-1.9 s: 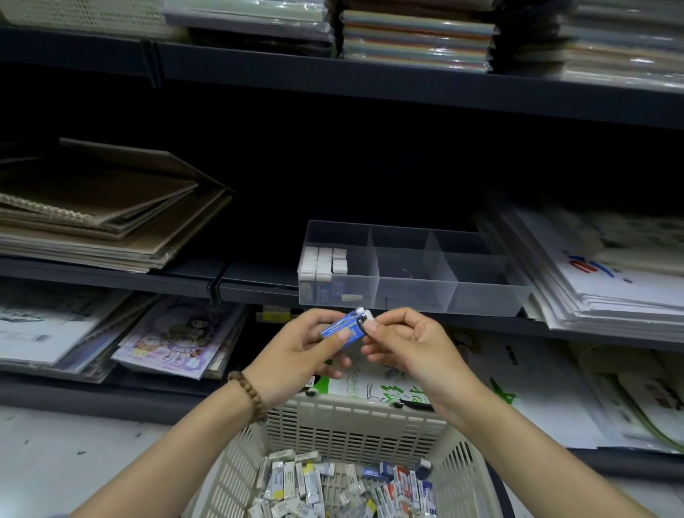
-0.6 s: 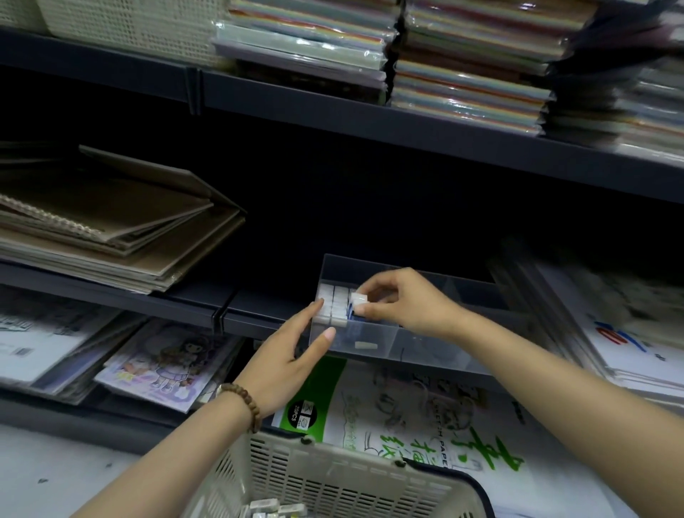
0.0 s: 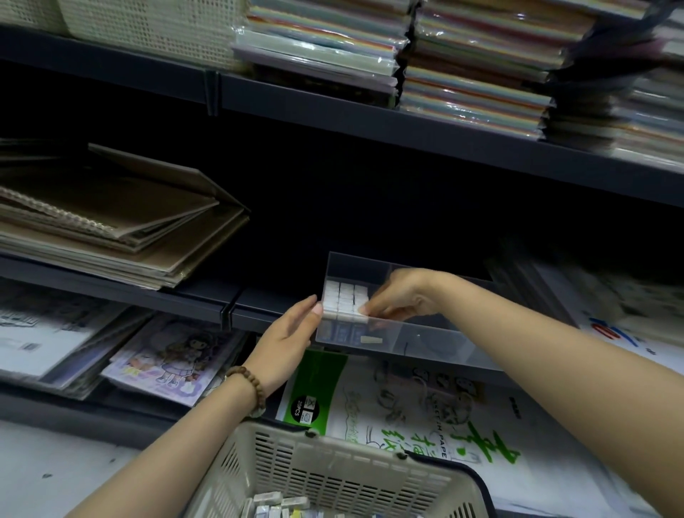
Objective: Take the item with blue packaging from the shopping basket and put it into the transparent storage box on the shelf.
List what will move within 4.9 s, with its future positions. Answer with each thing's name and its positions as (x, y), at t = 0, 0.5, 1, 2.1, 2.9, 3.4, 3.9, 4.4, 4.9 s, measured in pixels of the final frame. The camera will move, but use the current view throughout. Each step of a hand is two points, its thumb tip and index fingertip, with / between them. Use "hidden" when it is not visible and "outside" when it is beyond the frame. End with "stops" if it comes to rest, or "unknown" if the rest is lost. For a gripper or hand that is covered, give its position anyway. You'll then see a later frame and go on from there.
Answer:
left hand: (322, 307)/(319, 290) (319, 310)/(317, 295) (304, 328)/(308, 310) outside outside (351, 507)/outside (291, 504)/outside outside outside
right hand: (359, 310)/(366, 311) (344, 306)/(352, 312) (388, 315)/(380, 306) outside outside outside outside outside outside

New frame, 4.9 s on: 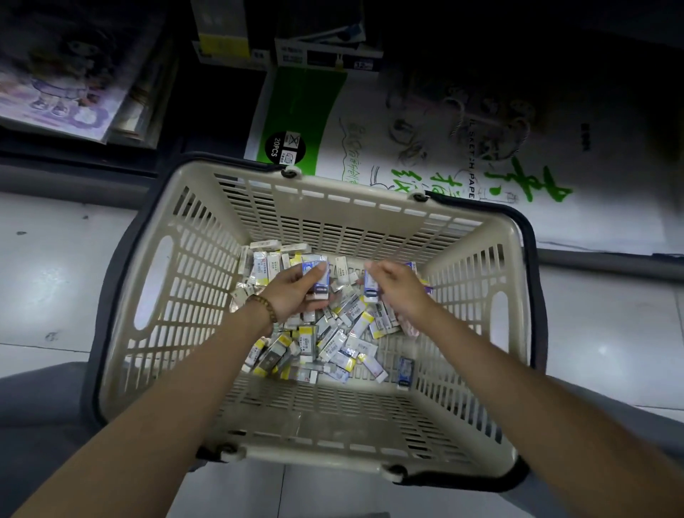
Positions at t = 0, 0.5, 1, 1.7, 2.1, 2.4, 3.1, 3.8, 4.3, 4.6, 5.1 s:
bunch of blue erasers: (315, 278) (412, 290) (559, 298) (514, 301) (406, 278) (323, 299) (264, 306) (278, 316) (291, 314) (278, 304) (282, 312)
dark blue eraser: (405, 372) (405, 372) (405, 372) (379, 326) (357, 286) (324, 322) hidden hidden hidden hidden hidden
left hand: (327, 262)/(326, 276) (415, 271)/(418, 271) (421, 349)/(413, 344) (415, 330)/(418, 333) (342, 244)/(373, 263) (303, 251)/(344, 258) (270, 269)/(279, 294) (302, 287)/(297, 307) (321, 309)/(318, 315) (303, 288)/(301, 299) (309, 299)/(310, 308)
right hand: (365, 262)/(359, 276) (427, 254)/(382, 258) (574, 260)/(533, 260) (523, 259)/(484, 264) (388, 265)/(377, 263) (331, 271)/(310, 278) (341, 358)/(363, 369) (336, 350)/(347, 350) (326, 316)/(321, 313) (349, 370)/(350, 361) (346, 360)/(347, 354)

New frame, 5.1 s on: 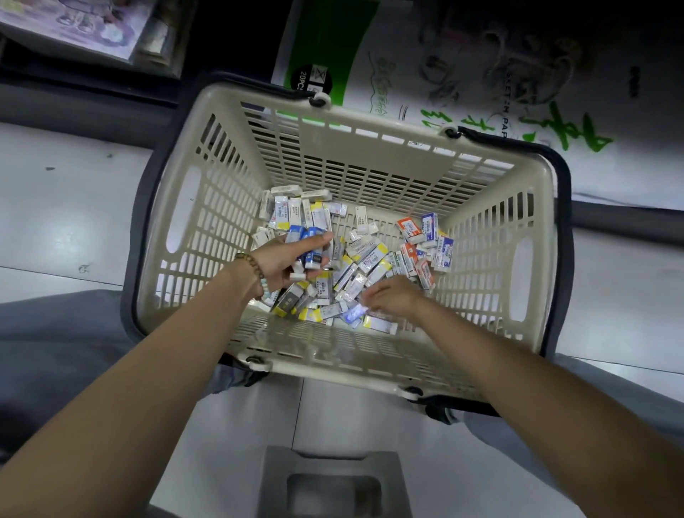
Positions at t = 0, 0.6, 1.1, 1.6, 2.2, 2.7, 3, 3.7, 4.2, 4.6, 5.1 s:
bunch of blue erasers: (305, 248) (286, 233) (287, 229) (285, 224) outside hidden hidden outside outside hidden outside
blue-sleeved eraser: (355, 313) (321, 237) (323, 230) (323, 224) outside hidden hidden hidden hidden hidden hidden
blue-sleeved eraser: hidden hidden hidden (354, 302) outside hidden hidden outside outside outside outside
left hand: (332, 236)/(331, 248) (316, 233)/(314, 233) (315, 225)/(313, 226) (314, 219)/(312, 216) outside unknown
right hand: (362, 304)/(363, 300) (352, 300)/(350, 302) (351, 318)/(354, 309) (356, 313)/(358, 302) outside unknown

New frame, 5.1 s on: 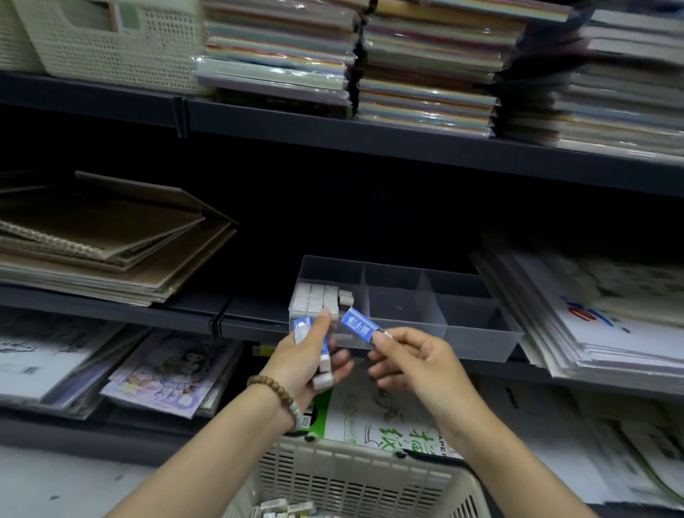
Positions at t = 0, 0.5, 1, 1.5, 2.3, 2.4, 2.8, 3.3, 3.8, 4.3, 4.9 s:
bunch of blue erasers: (313, 344) (302, 345) (311, 344) (294, 322) (265, 314) (266, 315) (269, 321) (343, 360) (335, 376) (367, 362) (380, 304)
blue-sleeved eraser: (361, 325) (350, 341) (346, 349) (354, 307) (347, 303) (345, 305) stops
left hand: (332, 310)/(343, 327) (320, 322)/(321, 324) (346, 326)/(338, 326) (314, 296)/(327, 302) (286, 296)/(288, 297) (287, 297)/(289, 297) (269, 289)/(282, 303) (360, 337)/(371, 365) (343, 348)/(356, 372) (349, 338)/(362, 341) (353, 324)/(343, 291)
right hand: (372, 336)/(365, 342) (372, 341)/(362, 343) (361, 350)/(356, 356) (371, 305)/(362, 301) (343, 298)/(342, 289) (344, 304)/(343, 293) (352, 305)/(349, 296) (367, 338)/(346, 341) (392, 347)/(375, 347) (377, 359)/(371, 351) (393, 305)/(385, 301)

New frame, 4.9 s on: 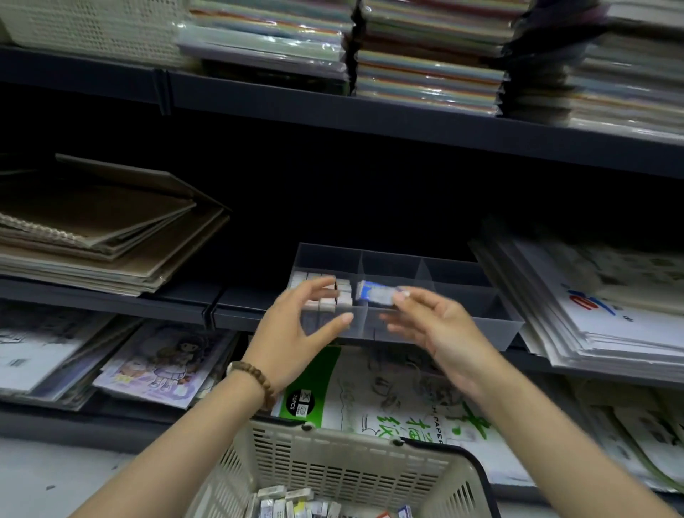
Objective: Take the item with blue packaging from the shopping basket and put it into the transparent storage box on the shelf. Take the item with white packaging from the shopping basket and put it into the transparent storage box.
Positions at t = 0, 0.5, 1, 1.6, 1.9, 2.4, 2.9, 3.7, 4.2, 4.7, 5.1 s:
bunch of blue erasers: (378, 294) (365, 283) (345, 289) (340, 302) (343, 300) (334, 303) (323, 306) (324, 306) (322, 305) (322, 305) hidden
left hand: (351, 315)/(340, 280) (349, 323)/(342, 281) (339, 327)/(328, 277) (323, 296)/(289, 265) (313, 291)/(287, 267) (291, 290)/(280, 266) (279, 295)/(271, 268) (283, 302)/(275, 275) (314, 443)/(290, 404) outside/(260, 514) (283, 517)/(278, 486)
right hand: (393, 295)/(383, 291) (367, 269)/(361, 268) (336, 290)/(338, 278) (341, 298)/(348, 292) (343, 291)/(351, 292) (333, 294)/(339, 291) (320, 295)/(329, 303) (323, 294)/(331, 295) (399, 471)/(395, 455) outside outside/(346, 513)

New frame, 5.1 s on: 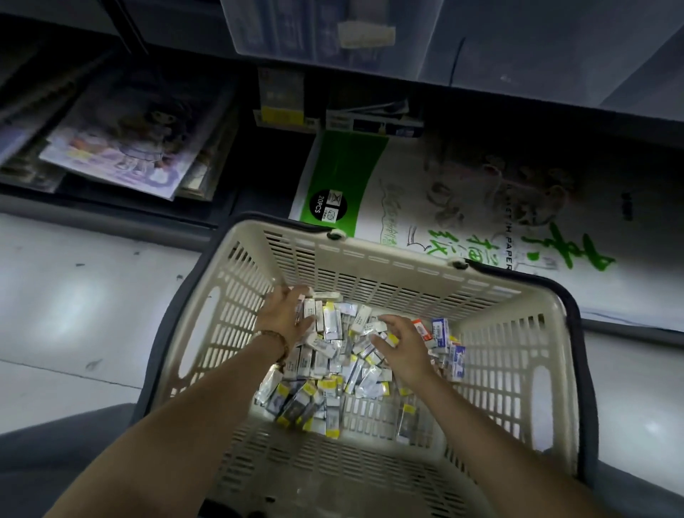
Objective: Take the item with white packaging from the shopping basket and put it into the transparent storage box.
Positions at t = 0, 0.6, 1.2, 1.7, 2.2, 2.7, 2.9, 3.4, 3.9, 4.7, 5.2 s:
bunch of white erasers: hidden (314, 322) (293, 333) (288, 354) (280, 349) (270, 357) (270, 355) (305, 336) (299, 340) (340, 246) (415, 206)
white-sleeved erasers: hidden hidden hidden hidden hidden hidden hidden hidden (365, 334) (467, 269) (601, 198)
left hand: (310, 313)/(304, 287) (321, 334)/(311, 314) (310, 336)/(309, 333) (304, 327)/(312, 346) (288, 321)/(296, 338) (290, 329)/(290, 345) (284, 324)/(287, 345) (319, 304)/(326, 328) (307, 310)/(313, 332) (382, 235)/(383, 243) (559, 195)/(498, 185)
right hand: (369, 335)/(376, 318) (353, 329)/(361, 328) (327, 352)/(324, 339) (300, 355)/(303, 343) (314, 365)/(324, 339) (294, 371)/(299, 348) (303, 368)/(309, 353) (327, 343)/(330, 345) (356, 343)/(369, 328) (460, 272)/(438, 262) (633, 210)/(530, 176)

